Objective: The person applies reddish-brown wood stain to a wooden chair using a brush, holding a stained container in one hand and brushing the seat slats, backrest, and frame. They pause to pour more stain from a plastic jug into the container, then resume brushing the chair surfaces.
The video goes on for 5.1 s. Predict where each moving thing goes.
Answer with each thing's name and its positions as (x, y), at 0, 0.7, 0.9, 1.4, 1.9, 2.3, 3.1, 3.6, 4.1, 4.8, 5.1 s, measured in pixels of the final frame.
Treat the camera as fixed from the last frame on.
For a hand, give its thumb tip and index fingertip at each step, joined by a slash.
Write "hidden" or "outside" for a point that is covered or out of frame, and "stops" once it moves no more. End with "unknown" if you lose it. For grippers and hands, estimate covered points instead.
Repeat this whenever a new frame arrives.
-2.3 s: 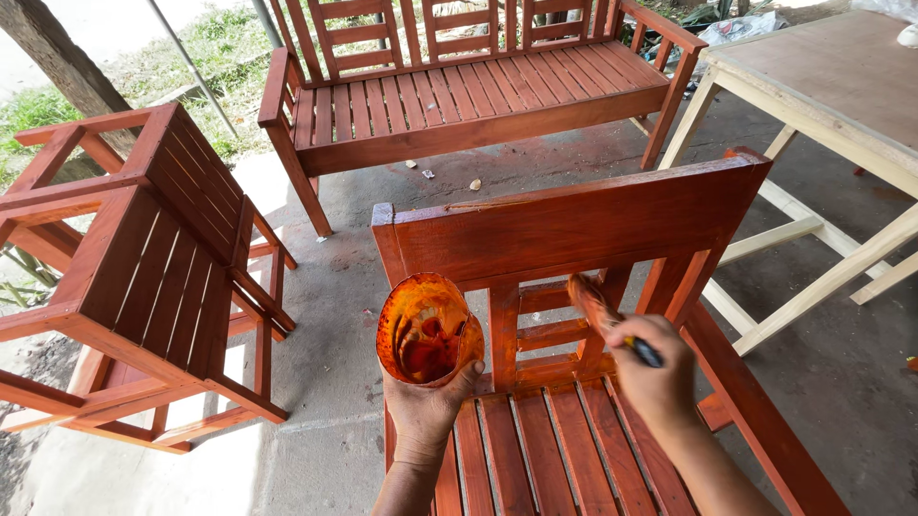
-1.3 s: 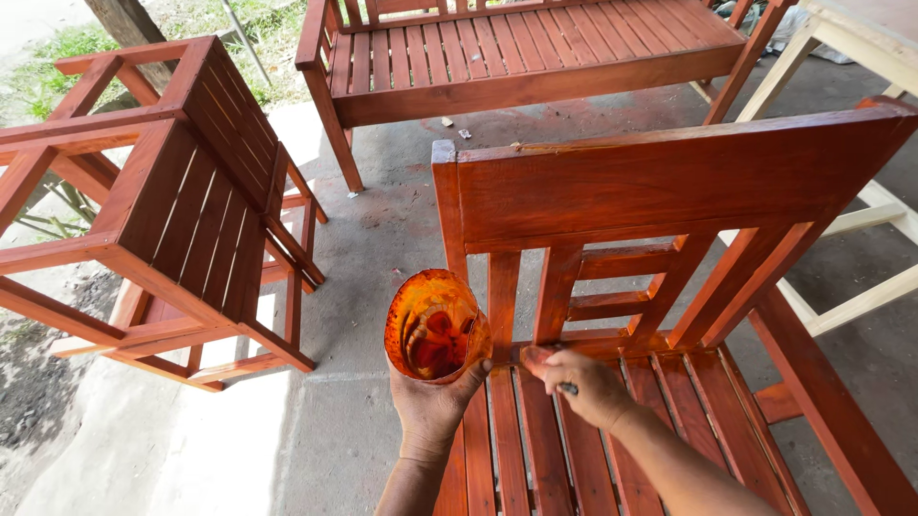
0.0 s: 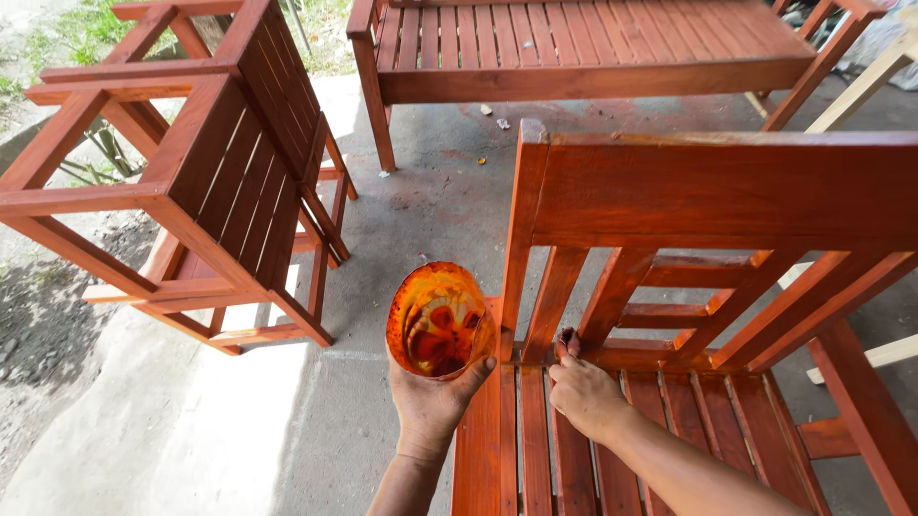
orange-stained plastic container: (439, 322) (470, 305) (474, 308) (473, 301) (460, 313) (447, 324) (445, 319) (421, 333) (426, 301) (400, 289) (396, 307)
brush with black and yellow handle: (568, 353) (591, 278) (595, 278) (576, 310) (600, 382) (571, 371) (548, 382) (532, 362) (564, 302) (494, 316) (498, 343)
left hand: (494, 356)/(432, 318) (529, 348)/(463, 302) (531, 346)/(465, 303) (530, 340)/(463, 297) (516, 351)/(456, 312) (501, 361)/(448, 325) (499, 355)/(447, 320) (472, 367)/(420, 332) (483, 339)/(421, 302) (465, 327)/(403, 289) (460, 350)/(390, 309)
right hand: (568, 399)/(574, 411) (575, 325)/(589, 350) (574, 337)/(586, 358) (567, 358)/(590, 382) (600, 396)/(602, 396) (564, 372)/(566, 373) (544, 386)/(544, 388) (527, 366)/(527, 363) (553, 308)/(559, 311) (495, 340)/(491, 345) (497, 368)/(498, 370)

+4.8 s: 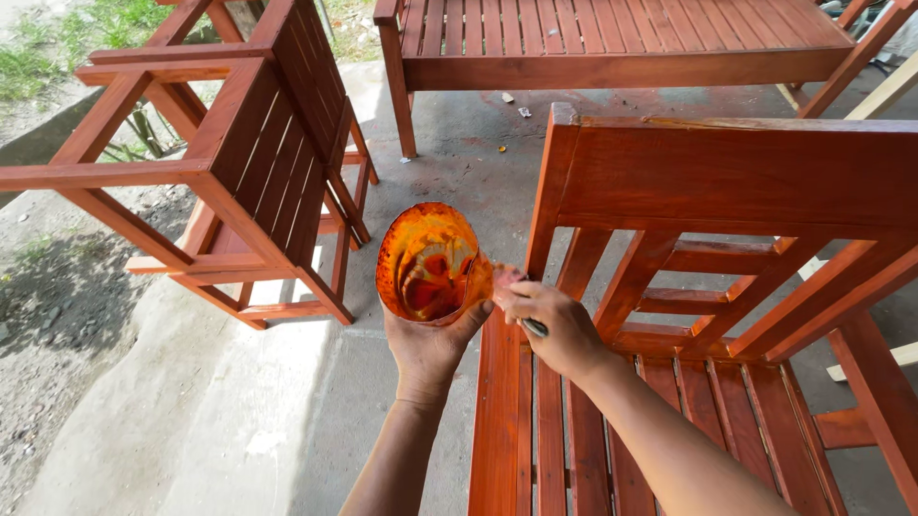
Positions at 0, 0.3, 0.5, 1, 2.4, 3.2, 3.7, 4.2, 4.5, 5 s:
orange-stained plastic container: (429, 265) (425, 282) (428, 289) (428, 347) (376, 342) (447, 458) outside outside outside (548, 488)
brush with black and yellow handle: (515, 297) (517, 324) (517, 360) outside (519, 277) outside outside outside outside outside
left hand: (489, 303)/(431, 266) (485, 324)/(418, 285) (489, 331)/(419, 291) (504, 393)/(424, 348) (426, 389)/(375, 335) outside/(426, 452) outside outside outside outside/(526, 463)
right hand: (515, 320)/(511, 325) (515, 348)/(516, 350) (521, 380)/(522, 384) outside (519, 288)/(519, 287) outside outside outside outside outside

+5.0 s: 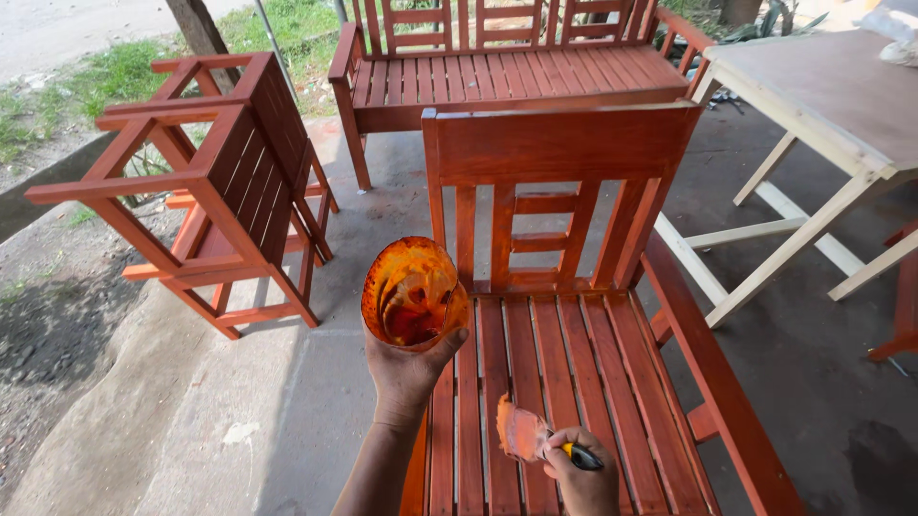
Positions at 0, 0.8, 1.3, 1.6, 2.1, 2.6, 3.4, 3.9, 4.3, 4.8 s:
orange-stained plastic container: (413, 295) (500, 240) (550, 235) (537, 239) (557, 241) (614, 256) (703, 314) (681, 308) (651, 283) (600, 254)
brush with black and yellow handle: (546, 441) (739, 395) (710, 358) (683, 296) (660, 265) (693, 332) outside outside (810, 512) (717, 321)
left hand: (465, 329)/(405, 292) (540, 274)/(491, 239) (582, 263)/(536, 227) (573, 264)/(530, 235) (594, 264)/(545, 238) (653, 288)/(595, 248) (747, 371)/(675, 298) (725, 362)/(655, 292) (693, 327)/(631, 271) (636, 284)/(581, 245)
right hand: (549, 445)/(552, 444) (755, 404)/(757, 410) (721, 358)/(726, 361) (693, 298)/(698, 300) (657, 279)/(654, 271) (698, 356)/(695, 353) outside outside outside/(819, 508) (723, 326)/(723, 318)

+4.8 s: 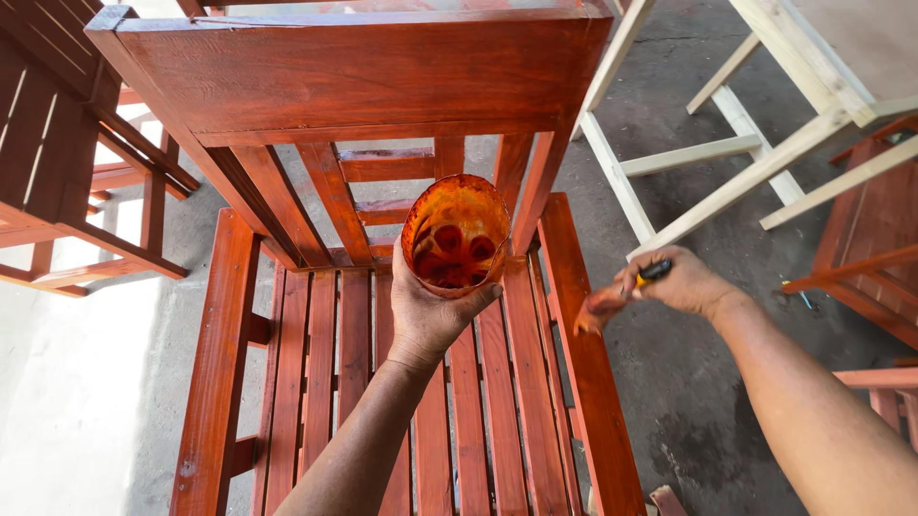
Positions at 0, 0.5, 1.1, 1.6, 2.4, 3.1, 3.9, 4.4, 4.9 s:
orange-stained plastic container: (456, 236) (463, 234) (587, 335) (614, 410) (670, 467) (646, 442) (581, 416) (576, 424) (572, 423)
brush with black and yellow handle: (622, 291) (595, 286) outside outside outside outside (713, 490) (663, 482) (648, 476)
left hand: (500, 284)/(433, 220) (506, 284)/(440, 220) (627, 417)/(558, 304) (654, 494)/(572, 364) outside/(637, 398) (676, 510)/(605, 386) (613, 477)/(534, 379) (613, 489)/(528, 388) (608, 485)/(521, 390)
right hand: (628, 297)/(629, 288) (595, 305)/(600, 300) outside outside outside outside (722, 493)/(728, 495) (668, 485)/(672, 489) (651, 484)/(656, 488)

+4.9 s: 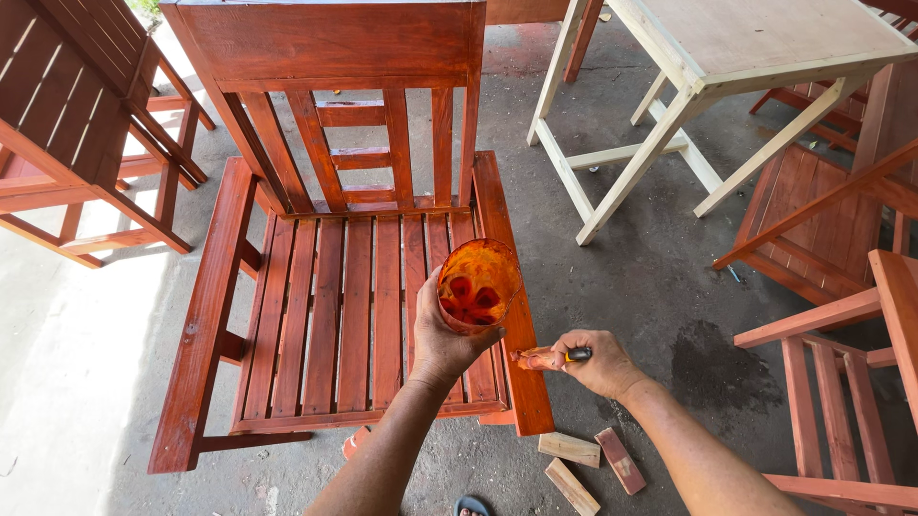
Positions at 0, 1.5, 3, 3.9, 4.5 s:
brush with black and yellow handle: (552, 357) (564, 344) (569, 359) (541, 339) (566, 408)
right hand: (556, 364)/(557, 364) (564, 353)/(567, 350) (572, 345)/(572, 339) (537, 351)/(542, 348) (563, 417)/(566, 414)

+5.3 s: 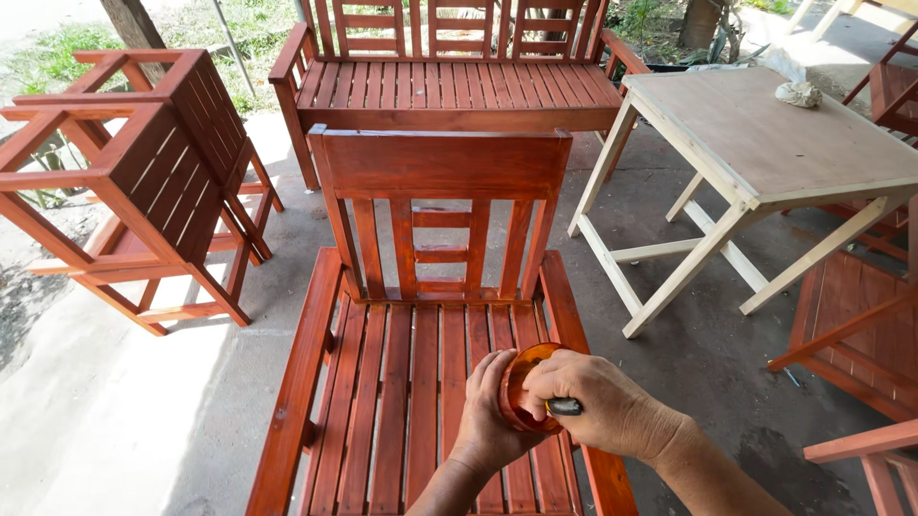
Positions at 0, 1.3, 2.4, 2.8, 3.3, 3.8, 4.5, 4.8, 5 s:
orange-stained plastic container: (531, 388) (469, 296) (451, 316) (449, 307) (465, 280) (470, 260) (464, 280) (453, 293) (449, 292)
brush with black and yellow handle: (552, 406) (591, 325) (548, 338) (557, 309) (586, 258) (608, 179) (550, 319) (544, 301) (548, 306)
left hand: (561, 430)/(509, 352) (493, 327)/(465, 284) (466, 333)/(447, 309) (466, 329)/(446, 295) (484, 303)/(465, 265) (489, 283)/(464, 246) (487, 306)/(458, 272) (475, 316)/(447, 287) (472, 316)/(444, 285)
right hand: (545, 404)/(544, 415) (623, 347)/(607, 340) (560, 332)/(561, 335) (569, 299)/(568, 303) (602, 245)/(602, 253) (624, 162)/(622, 169) (552, 347)/(552, 357) (542, 330)/(536, 331) (534, 340)/(532, 338)

